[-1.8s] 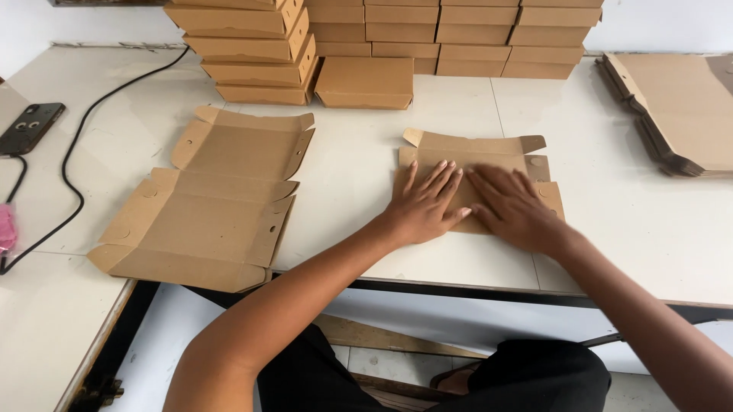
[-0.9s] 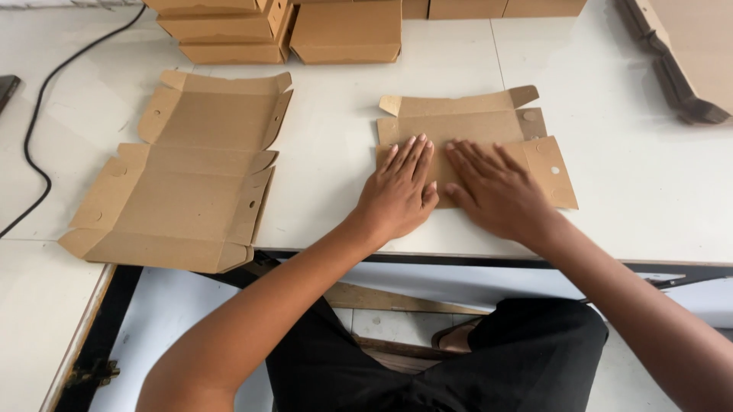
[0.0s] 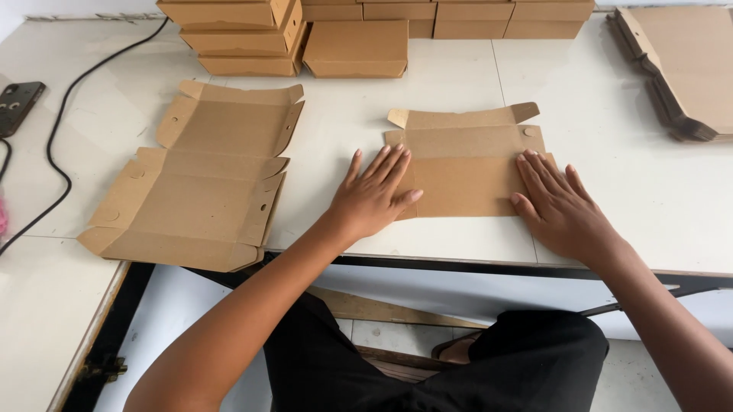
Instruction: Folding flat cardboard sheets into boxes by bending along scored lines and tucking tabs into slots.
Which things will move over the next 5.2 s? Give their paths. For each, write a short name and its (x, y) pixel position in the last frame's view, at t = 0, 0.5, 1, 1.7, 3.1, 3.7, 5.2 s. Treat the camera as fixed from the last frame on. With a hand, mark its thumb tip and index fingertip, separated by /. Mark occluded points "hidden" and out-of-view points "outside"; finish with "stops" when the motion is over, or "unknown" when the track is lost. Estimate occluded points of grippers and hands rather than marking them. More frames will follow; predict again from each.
brown cardboard box blank: (467, 166) (469, 168) (463, 185) (483, 169) (486, 168) (486, 182) (475, 150)
left hand: (422, 194)/(411, 151) (418, 182)/(414, 147) (429, 271)/(424, 215) (491, 303)/(478, 233) (448, 112)/(453, 98) (444, 107)/(432, 90) (481, 151)/(471, 112)
right hand: (518, 196)/(520, 157) (513, 185)/(509, 138) (510, 274)/(512, 213) (532, 209)/(509, 211) (512, 102)/(514, 91) (490, 98)/(490, 88) (513, 154)/(510, 152)

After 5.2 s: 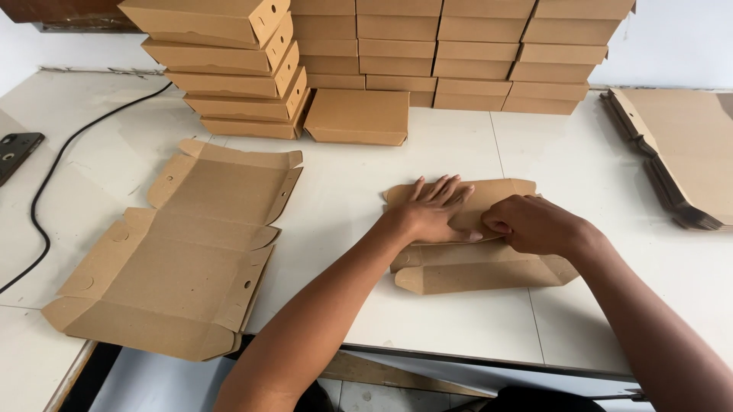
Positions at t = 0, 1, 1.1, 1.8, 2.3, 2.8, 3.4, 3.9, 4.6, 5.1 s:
brown cardboard box blank: (475, 229) (477, 241) (476, 251) (483, 281) (464, 248) (474, 266) (460, 252) (458, 264) (472, 259) (470, 251)
left hand: (483, 235)/(472, 189) (451, 249)/(439, 204) (439, 256)/(431, 217) (462, 309)/(458, 237) (432, 182)/(470, 162) (458, 196)/(457, 170) (404, 358)/(398, 329) (393, 363)/(413, 345) (421, 339)/(421, 302) (426, 337)/(430, 319)
right hand: (515, 234)/(512, 234) (502, 221)/(508, 190) (504, 230)/(510, 197) (524, 266)/(526, 213) (584, 280)/(599, 251) (512, 375)/(505, 318) (478, 333)/(478, 287) (423, 398)/(407, 350) (434, 379)/(417, 359) (414, 319)/(397, 275)

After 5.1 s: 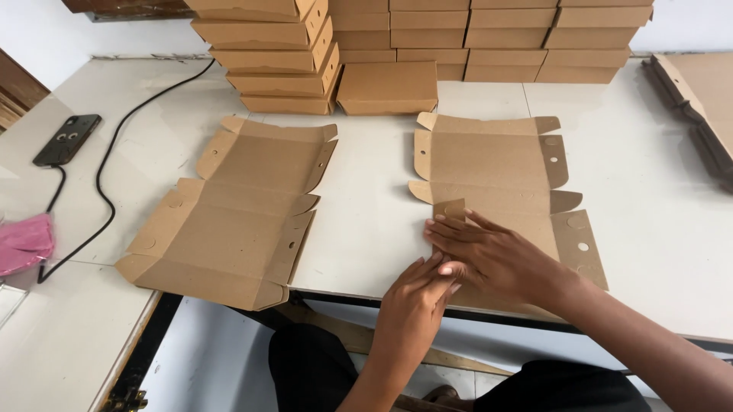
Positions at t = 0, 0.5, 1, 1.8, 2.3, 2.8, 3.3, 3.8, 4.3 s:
brown cardboard box blank: (498, 206) (498, 211) (503, 209) (502, 209) (504, 210) (506, 207) (511, 210) (516, 211) (510, 207)
left hand: (454, 287)/(458, 270) (452, 289)/(455, 275) (464, 227)/(426, 196) (459, 230)/(441, 207) (456, 229)/(441, 208) (439, 157)/(427, 154) (448, 164)/(455, 138) (451, 166)/(455, 151) (451, 171)/(453, 134)
right hand: (443, 270)/(425, 233) (448, 228)/(440, 206) (444, 221)/(450, 165) (441, 207)/(434, 186) (443, 200)/(436, 181) (446, 201)/(446, 171) (465, 189)/(455, 175) (457, 168)/(448, 165) (447, 174)/(439, 151)

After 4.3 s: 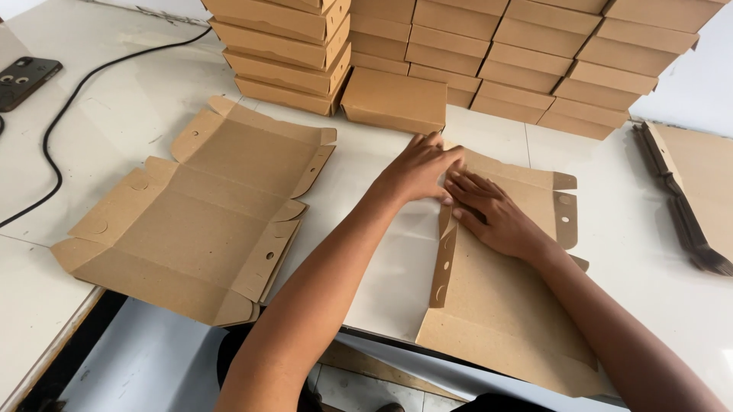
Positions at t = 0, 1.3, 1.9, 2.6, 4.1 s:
brown cardboard box blank: (506, 254) (512, 264) (500, 272) (522, 271) (523, 270)
left hand: (450, 205)/(459, 168) (455, 180)/(462, 161) (466, 185)/(469, 163) (556, 204)/(549, 187) (540, 200)/(543, 190)
right hand: (450, 210)/(444, 183) (457, 223)/(454, 196) (563, 196)/(571, 181) (569, 195)/(552, 179) (548, 206)/(544, 185)

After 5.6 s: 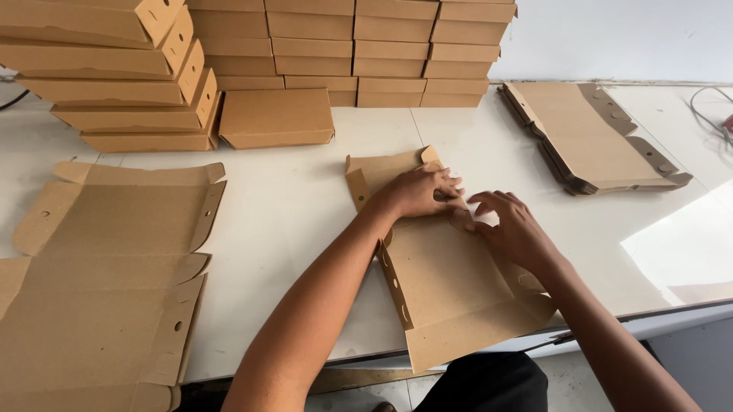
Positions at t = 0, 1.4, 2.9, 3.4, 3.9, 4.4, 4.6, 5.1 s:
brown cardboard box blank: (441, 246) (427, 249) (399, 235) (397, 239) (413, 250) (411, 262) (409, 253) (404, 236)
left hand: (464, 211)/(461, 199) (474, 240)/(473, 207) (433, 223)/(445, 199) (429, 223)/(444, 198) (348, 276)/(353, 277) (398, 367)/(394, 350) (385, 340)/(369, 305) (362, 284)/(350, 252)
right hand: (472, 227)/(473, 217) (471, 269)/(477, 228) (494, 299)/(483, 268) (524, 357)/(506, 317) (533, 320)/(529, 296) (499, 327)/(507, 248) (500, 291)/(476, 252) (421, 294)/(422, 265)

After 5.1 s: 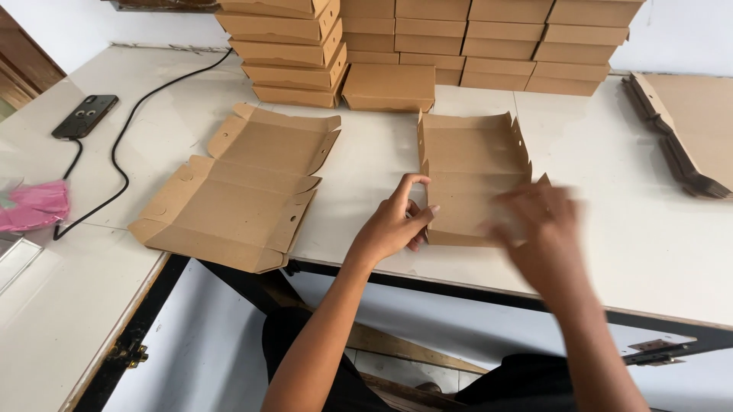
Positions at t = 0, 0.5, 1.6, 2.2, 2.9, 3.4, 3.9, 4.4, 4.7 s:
brown cardboard box blank: (479, 179) (477, 178) (446, 178) (442, 177) (438, 186) (424, 194) (416, 196) (428, 193) (428, 191)
left hand: (434, 210)/(429, 187) (419, 223)/(410, 193) (411, 224)/(396, 213) (418, 220)/(410, 217) (503, 245)/(491, 235) (457, 259)/(472, 232) (467, 266)/(481, 246) (478, 271)/(484, 246) (479, 273)/(485, 250)
right hand: (485, 236)/(490, 208) (441, 239)/(427, 221) (435, 237)/(426, 220) (417, 234)/(419, 222) (510, 224)/(501, 207) (486, 266)/(498, 235) (484, 272)/(497, 244) (474, 268)/(492, 249) (473, 267)/(494, 248)

